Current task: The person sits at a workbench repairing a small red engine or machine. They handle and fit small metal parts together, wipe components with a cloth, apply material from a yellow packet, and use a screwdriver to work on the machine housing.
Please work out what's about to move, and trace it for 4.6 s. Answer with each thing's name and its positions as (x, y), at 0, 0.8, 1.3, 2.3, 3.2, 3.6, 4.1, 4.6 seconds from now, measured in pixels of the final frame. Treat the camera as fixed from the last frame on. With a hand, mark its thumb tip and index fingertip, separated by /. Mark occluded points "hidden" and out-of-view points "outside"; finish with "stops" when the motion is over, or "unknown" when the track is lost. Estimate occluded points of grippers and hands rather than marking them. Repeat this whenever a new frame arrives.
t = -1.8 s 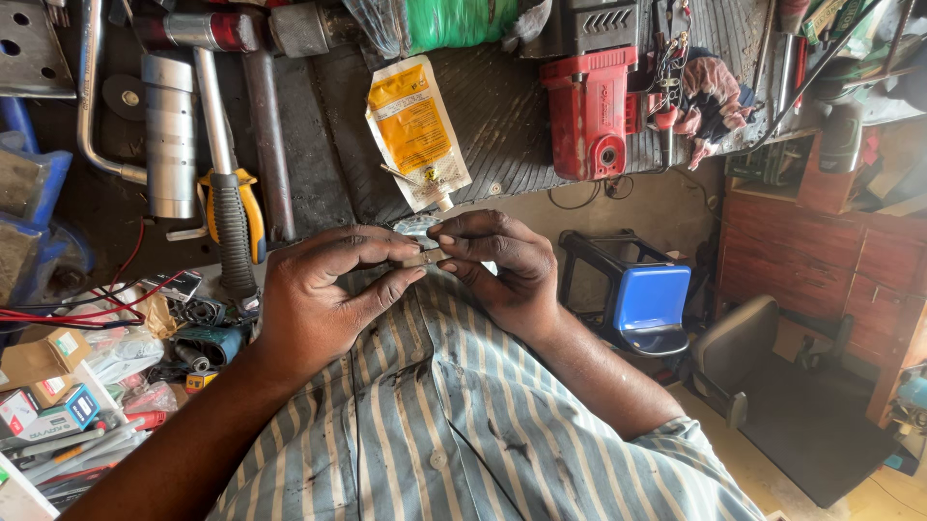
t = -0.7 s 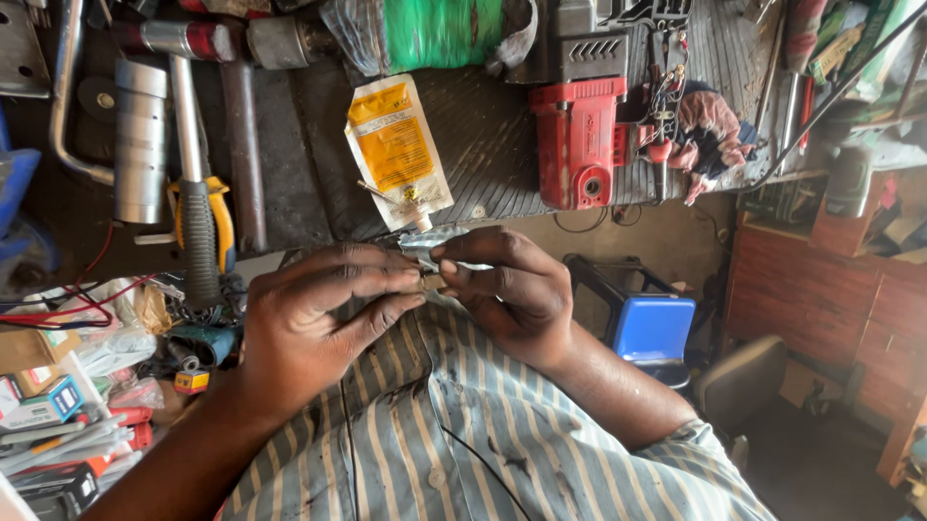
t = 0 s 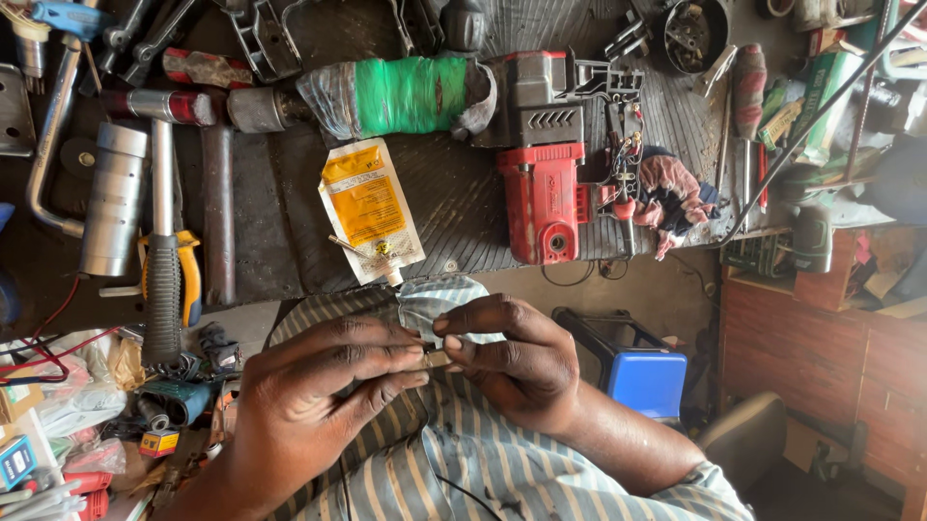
small grey pronged metal part: (435, 359) (447, 394) (454, 384) (427, 316) (360, 327) (385, 315) (429, 364) (473, 465)
left hand: (411, 384)/(413, 351) (436, 438)/(419, 387) (440, 424)/(421, 378) (412, 345)/(401, 314) (337, 353)/(338, 323) (366, 338)/(364, 310) (411, 409)/(397, 372) (431, 483)/(413, 462)
right hand: (448, 364)/(448, 347) (462, 384)/(478, 378) (470, 383)/(476, 367) (450, 326)/(450, 305) (385, 341)/(379, 313) (416, 329)/(405, 305) (477, 370)/(458, 347) (531, 469)/(510, 444)

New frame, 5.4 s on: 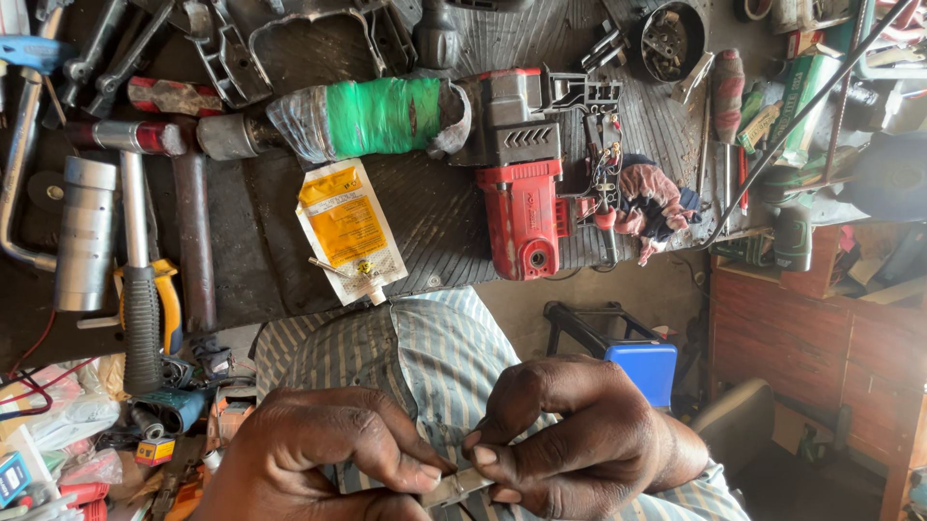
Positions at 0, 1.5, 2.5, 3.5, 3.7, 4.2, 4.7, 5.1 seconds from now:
small grey pronged metal part: (456, 488) (425, 444) (427, 435) (418, 436) stops
left hand: (426, 513)/(398, 489) (397, 481)/(377, 454) (399, 465)/(382, 439) (390, 464)/(382, 439) stops
right hand: (509, 491)/(490, 472) (472, 457)/(464, 436) (474, 449)/(463, 427) (465, 451)/(450, 427) stops

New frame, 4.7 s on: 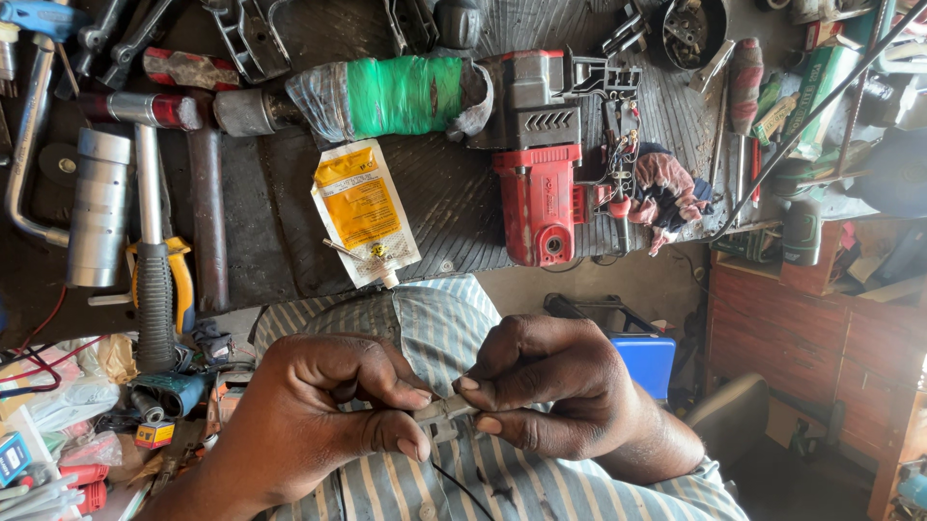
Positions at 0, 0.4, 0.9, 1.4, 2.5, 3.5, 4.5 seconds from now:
small grey pronged metal part: (443, 414) (442, 415) (441, 416) (441, 416) (418, 405) (298, 398) (307, 347)
left hand: (413, 439)/(406, 417) (413, 439)/(405, 417) (411, 440)/(404, 418) (411, 439)/(404, 417) (387, 428)/(385, 405) (272, 407)/(281, 382) (282, 346)/(284, 339)
right hand: (491, 430)/(480, 406) (492, 432)/(478, 405) (489, 431)/(475, 405) (487, 431)/(473, 405) (463, 421)/(449, 390) (324, 419)/(315, 385) (329, 360)/(319, 333)

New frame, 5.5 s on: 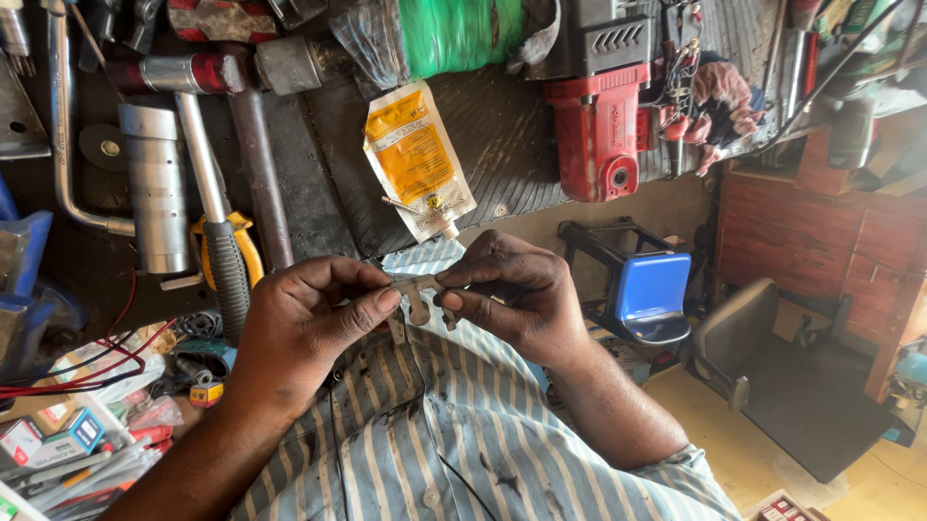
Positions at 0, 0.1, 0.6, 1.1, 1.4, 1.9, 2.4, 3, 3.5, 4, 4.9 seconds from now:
small grey pronged metal part: (419, 295) (419, 295) (416, 281) (403, 272) (408, 280) (415, 282) (420, 293) (413, 294) (421, 287) (424, 295) (420, 304)
left hand: (385, 302)/(389, 290) (387, 304)/(391, 288) (390, 299)/(386, 284) (378, 287)/(375, 271) (384, 294)/(383, 278) (384, 300)/(385, 277) (397, 302)/(399, 279) (390, 295)/(395, 276) (392, 300)/(391, 274) (397, 314)/(393, 286) (394, 321)/(390, 294)
right hand: (451, 306)/(448, 284) (452, 307)/(450, 286) (416, 329)/(438, 260) (418, 293)/(424, 252) (436, 293)/(432, 265) (446, 295)/(447, 265) (450, 293)/(442, 266) (446, 295)/(438, 275) (450, 303)/(450, 275) (452, 314)/(450, 285) (446, 321)/(446, 295)

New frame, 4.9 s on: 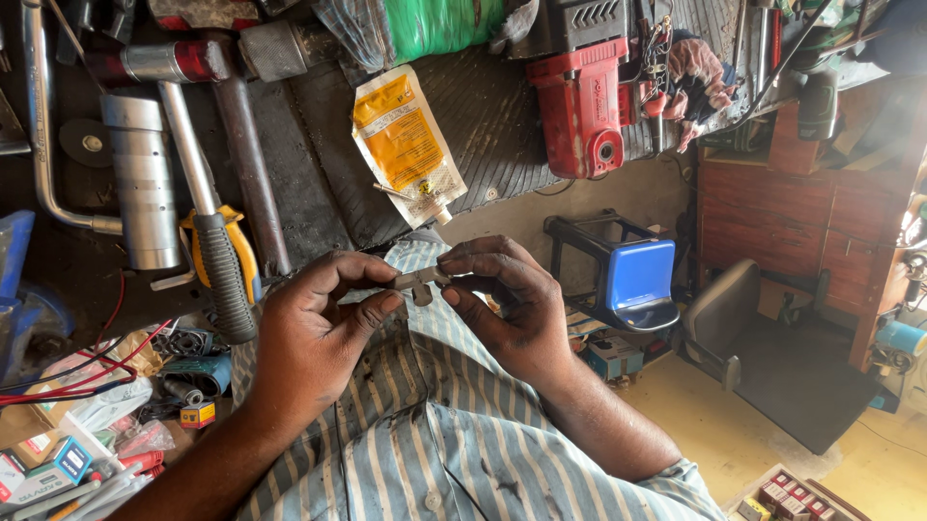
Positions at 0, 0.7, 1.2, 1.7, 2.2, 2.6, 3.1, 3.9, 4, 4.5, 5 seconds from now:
small grey pronged metal part: (420, 282) (432, 284) (502, 290) (687, 307) (803, 301) (873, 239) outside outside outside outside outside
left hand: (395, 302)/(389, 276) (406, 303)/(400, 279) (477, 304)/(478, 277) (667, 311)/(667, 297) (792, 299)/(787, 289) (869, 232)/(858, 227) outside outside outside outside outside
right hand: (447, 297)/(446, 270) (458, 301)/(457, 274) (522, 308)/(530, 285) (697, 324)/(710, 306) (811, 318)/(819, 305) (880, 254)/(884, 244) outside outside outside outside outside

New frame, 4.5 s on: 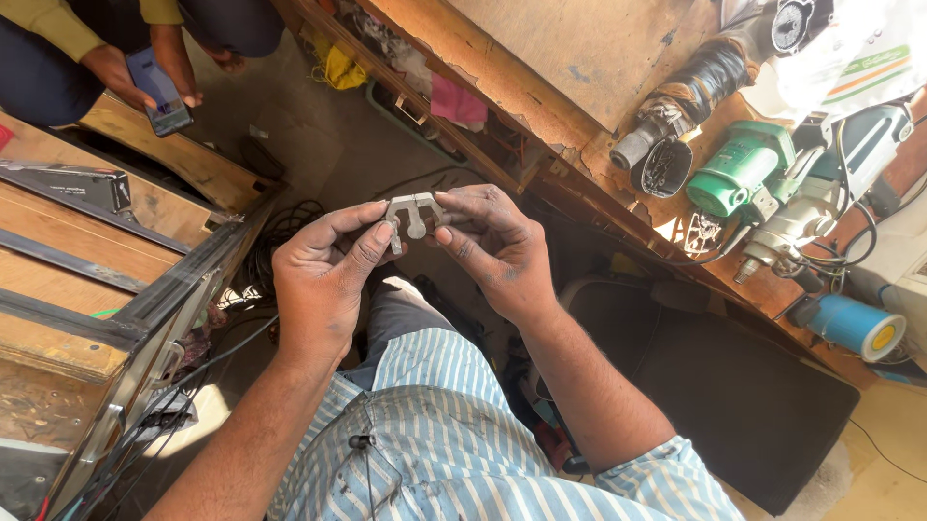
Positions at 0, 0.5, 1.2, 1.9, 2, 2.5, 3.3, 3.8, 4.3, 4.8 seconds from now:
small grey pronged metal part: (414, 216) (415, 206) (411, 162) (407, 146) (406, 145) (406, 140) hidden hidden hidden hidden
left hand: (384, 232)/(383, 206) (388, 222)/(388, 200) (381, 184)/(367, 164) (378, 167)/(346, 148) (378, 165)/(341, 148) (373, 163)/(349, 149) (319, 314)/(310, 304) (238, 476)/(235, 479) outside outside
right hand: (441, 237)/(439, 200) (442, 227)/(438, 191) (443, 184)/(466, 145) (441, 165)/(492, 104) (439, 167)/(480, 111) (438, 161)/(468, 119) (455, 301)/(463, 285) (413, 247)/(432, 230) (255, 434)/(250, 411) outside

